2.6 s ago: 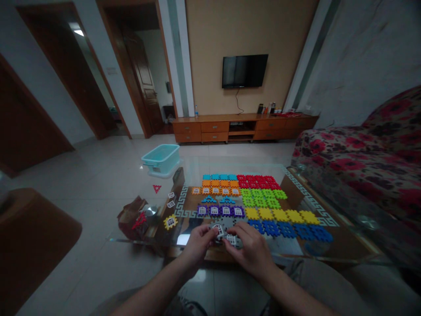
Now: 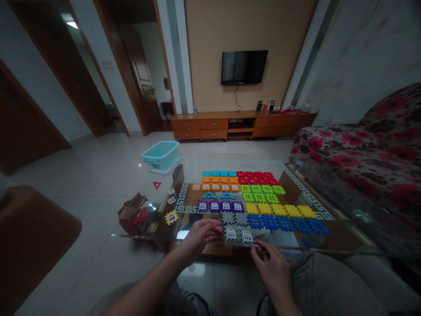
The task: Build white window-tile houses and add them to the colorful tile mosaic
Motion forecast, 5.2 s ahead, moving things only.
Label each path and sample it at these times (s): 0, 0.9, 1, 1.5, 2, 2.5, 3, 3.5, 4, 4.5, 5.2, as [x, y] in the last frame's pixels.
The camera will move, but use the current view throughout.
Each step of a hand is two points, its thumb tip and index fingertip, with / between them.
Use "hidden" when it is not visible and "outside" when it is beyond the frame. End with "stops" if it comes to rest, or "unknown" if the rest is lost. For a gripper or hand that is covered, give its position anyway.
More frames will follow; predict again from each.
left hand: [218, 221]/[220, 224] [219, 222]/[221, 225] [219, 222]/[221, 226] [219, 222]/[221, 226] [218, 222]/[222, 226] [218, 223]/[221, 227] [218, 223]/[221, 226] [213, 217]/[215, 218] [155, 209]/[148, 203] [147, 211]/[144, 206] [157, 198]/[158, 189]
right hand: [253, 245]/[255, 242] [251, 244]/[255, 241] [252, 244]/[255, 241] [252, 244]/[255, 241] [252, 244]/[255, 241] [252, 245]/[255, 241] [252, 245]/[255, 241] [251, 244]/[255, 240] [251, 242]/[261, 236] [251, 241]/[259, 235] [249, 211]/[244, 205]

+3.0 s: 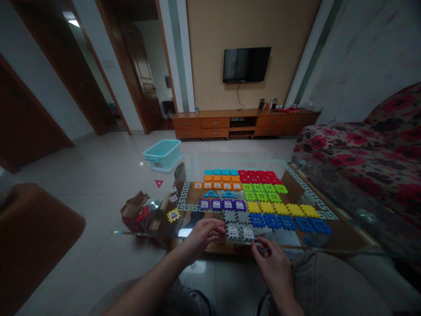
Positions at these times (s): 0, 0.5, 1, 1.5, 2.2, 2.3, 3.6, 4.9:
red triangular tile: [143, 214] [143, 214] hidden hidden hidden hidden hidden [213, 225]
red triangular tile: [159, 183] [159, 183] [159, 183] [159, 183] [160, 181] [160, 181] hidden [231, 222]
left hand: [220, 221]/[224, 225] [215, 216]/[217, 216] [157, 207]/[151, 201] [149, 208]/[146, 204] [159, 196]/[160, 187] [159, 196]/[160, 186] [152, 201]/[156, 196] [218, 233]/[221, 215]
right hand: [254, 243]/[257, 239] [253, 243]/[257, 239] [253, 241]/[263, 234] [253, 240]/[261, 234] [251, 210]/[246, 204] [250, 213]/[244, 206] [240, 227]/[235, 223] [239, 225]/[240, 227]

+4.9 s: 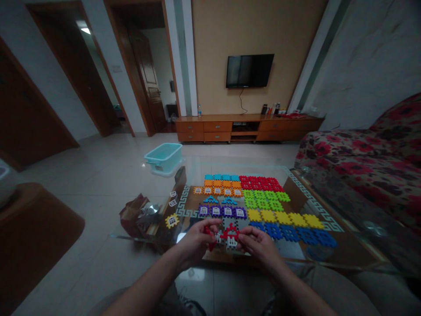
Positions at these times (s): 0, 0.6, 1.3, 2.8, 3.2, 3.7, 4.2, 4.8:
red triangular tile: [210, 235] [221, 233] [224, 235] [226, 235] [225, 237] [220, 227] [210, 220] [208, 222]
red triangular tile: [230, 233] [228, 235] [228, 234] [229, 233] [228, 237] [221, 226] [211, 219] [209, 221]
left hand: [216, 242]/[220, 223] [220, 226]/[223, 223] [227, 243]/[226, 224] [219, 241]/[221, 240] [215, 245]/[219, 245] [210, 234]/[212, 235] [201, 221]/[200, 225] [200, 222]/[199, 227]

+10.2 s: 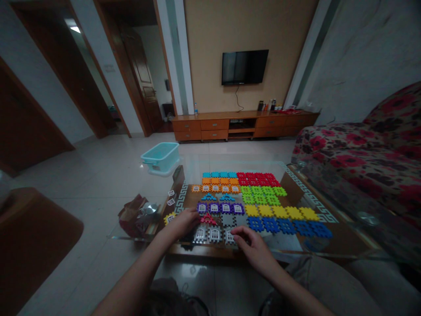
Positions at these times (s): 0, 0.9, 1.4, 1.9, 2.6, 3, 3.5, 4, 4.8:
yellow tile with white window: [169, 218] [170, 219] [171, 220] [176, 212] [188, 203] [194, 198] stops
left hand: [200, 220]/[203, 223] [179, 206]/[184, 205] [170, 215]/[166, 210] [175, 218]/[176, 208] unknown

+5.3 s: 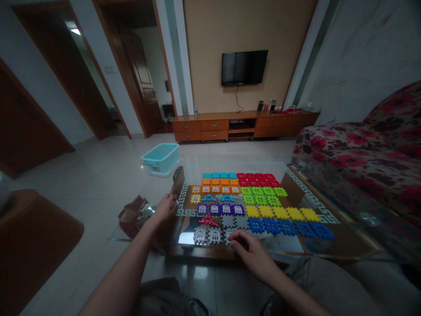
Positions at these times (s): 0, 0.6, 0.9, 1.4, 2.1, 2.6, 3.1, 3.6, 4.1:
white window insert: [181, 202] [196, 214] [208, 224] [224, 238] [231, 234] stops
white window insert: hidden hidden [206, 225] [218, 235] [220, 231] [223, 231] [226, 235] [230, 236] [230, 237]
left hand: [176, 204]/[176, 202] [186, 213]/[188, 208] [211, 228]/[210, 221] [227, 242]/[221, 234] [224, 232]/[220, 227] [225, 232]/[223, 231] [226, 236]/[224, 232] [228, 239]/[228, 233] [231, 246]/[229, 236]
right hand: [232, 241]/[229, 242] [232, 241]/[230, 243] [231, 242]/[229, 241] [228, 244]/[230, 245] [234, 238]/[237, 237] stops

